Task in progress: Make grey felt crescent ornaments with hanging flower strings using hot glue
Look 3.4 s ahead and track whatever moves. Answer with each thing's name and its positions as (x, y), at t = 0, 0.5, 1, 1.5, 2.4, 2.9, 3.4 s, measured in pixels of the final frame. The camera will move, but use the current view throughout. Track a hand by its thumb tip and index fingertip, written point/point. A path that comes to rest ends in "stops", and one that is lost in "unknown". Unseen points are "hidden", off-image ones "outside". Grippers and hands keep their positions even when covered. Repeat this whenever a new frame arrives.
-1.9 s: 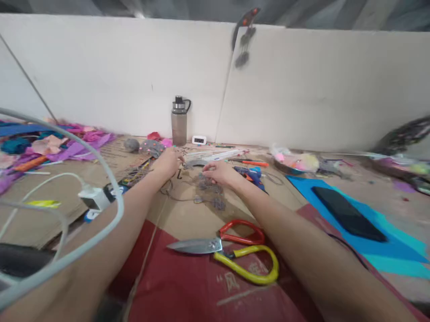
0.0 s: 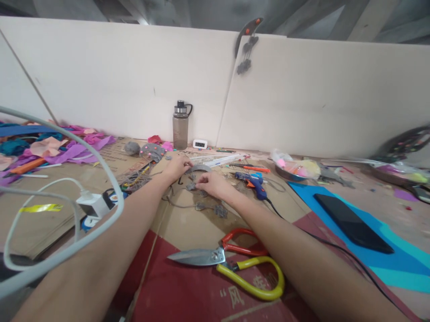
grey felt crescent: (200, 167) (200, 167) (200, 167) (195, 168) (190, 169) (196, 167) (199, 166)
left hand: (189, 166)/(193, 167) (189, 167)/(193, 167) (187, 164)/(191, 163) (185, 165)/(187, 165) (187, 158)/(187, 166) (194, 166)/(192, 168) (192, 168)/(189, 170)
right hand: (197, 187)/(198, 188) (196, 189)/(193, 187) (191, 191)/(189, 190) (204, 171)/(203, 173) (189, 163)/(190, 168) (192, 158)/(192, 159) (200, 154)/(203, 151)

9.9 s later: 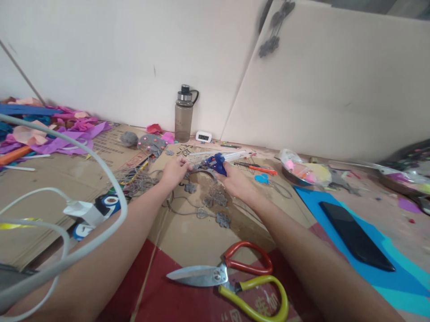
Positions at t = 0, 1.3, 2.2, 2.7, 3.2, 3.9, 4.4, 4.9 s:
blue hot glue gun: (216, 163) (219, 161) (220, 162) (222, 162) (215, 165) (241, 168) (249, 176) (259, 177)
right hand: (216, 173)/(216, 170) (218, 172)/(218, 167) (218, 174)/(217, 173) (219, 173)/(220, 173) (220, 175)/(218, 171) (239, 172)/(241, 175) (251, 168)/(255, 165) (205, 161)/(204, 164)

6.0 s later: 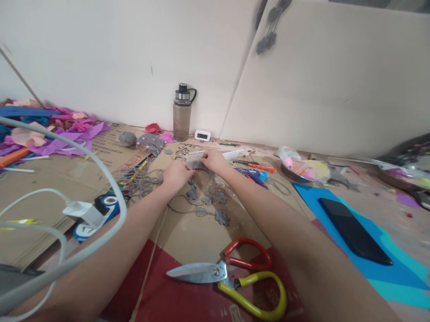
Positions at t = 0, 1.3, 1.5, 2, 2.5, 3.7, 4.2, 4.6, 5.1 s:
right hand: (203, 160)/(201, 162) (200, 161)/(200, 161) (200, 161)/(200, 161) (200, 160)/(200, 160) (201, 157)/(199, 157) (196, 166)/(197, 164) (200, 163)/(200, 161) (209, 153)/(204, 148) (238, 152)/(233, 150)

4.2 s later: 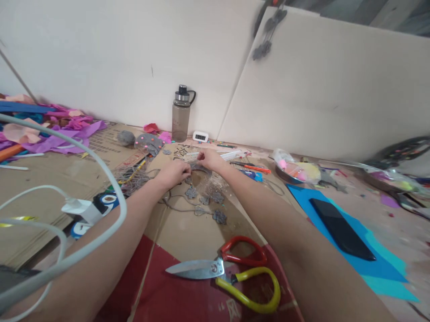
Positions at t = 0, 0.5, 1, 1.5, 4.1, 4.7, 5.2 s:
blue hot glue gun: (253, 175) (253, 175) (253, 175) (246, 176) (220, 160) (217, 160) (215, 161)
right hand: (199, 164)/(198, 162) (207, 154)/(202, 149) (236, 153)/(231, 151) (249, 182)/(251, 183) (216, 169)/(217, 165) (214, 170)/(215, 165) (213, 172)/(214, 168)

